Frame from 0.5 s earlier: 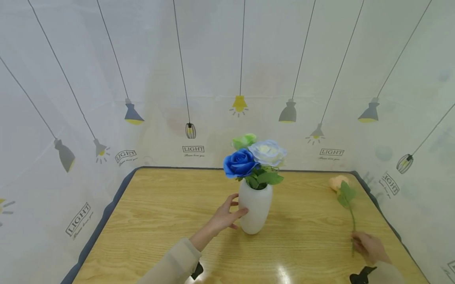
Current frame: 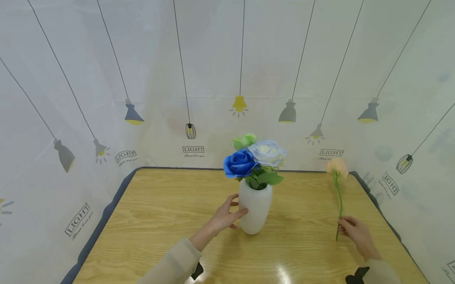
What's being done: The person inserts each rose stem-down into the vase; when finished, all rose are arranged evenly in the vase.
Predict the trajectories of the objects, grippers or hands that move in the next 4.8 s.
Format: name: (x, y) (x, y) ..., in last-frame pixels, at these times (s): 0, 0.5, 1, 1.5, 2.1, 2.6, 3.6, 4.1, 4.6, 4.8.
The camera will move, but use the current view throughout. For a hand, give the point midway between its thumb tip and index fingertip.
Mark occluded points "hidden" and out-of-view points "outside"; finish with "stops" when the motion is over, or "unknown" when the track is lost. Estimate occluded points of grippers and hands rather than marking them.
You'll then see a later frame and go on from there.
peach rose: (336, 174) (323, 150) (316, 129) (308, 110) (300, 104) (263, 123) (274, 128) (283, 137) (277, 143) (268, 152)
right hand: (333, 213) (319, 201) (307, 190) (288, 179) (273, 174) (265, 183) (263, 187) (270, 173) (271, 168) (266, 175)

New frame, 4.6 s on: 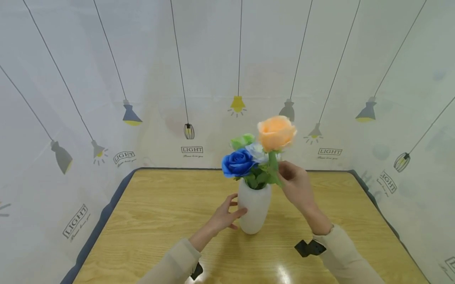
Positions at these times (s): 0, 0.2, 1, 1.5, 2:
peach rose: (275, 144) (266, 152) (263, 163) (263, 167) hidden
right hand: (269, 168) (264, 175) (263, 181) (262, 184) unknown

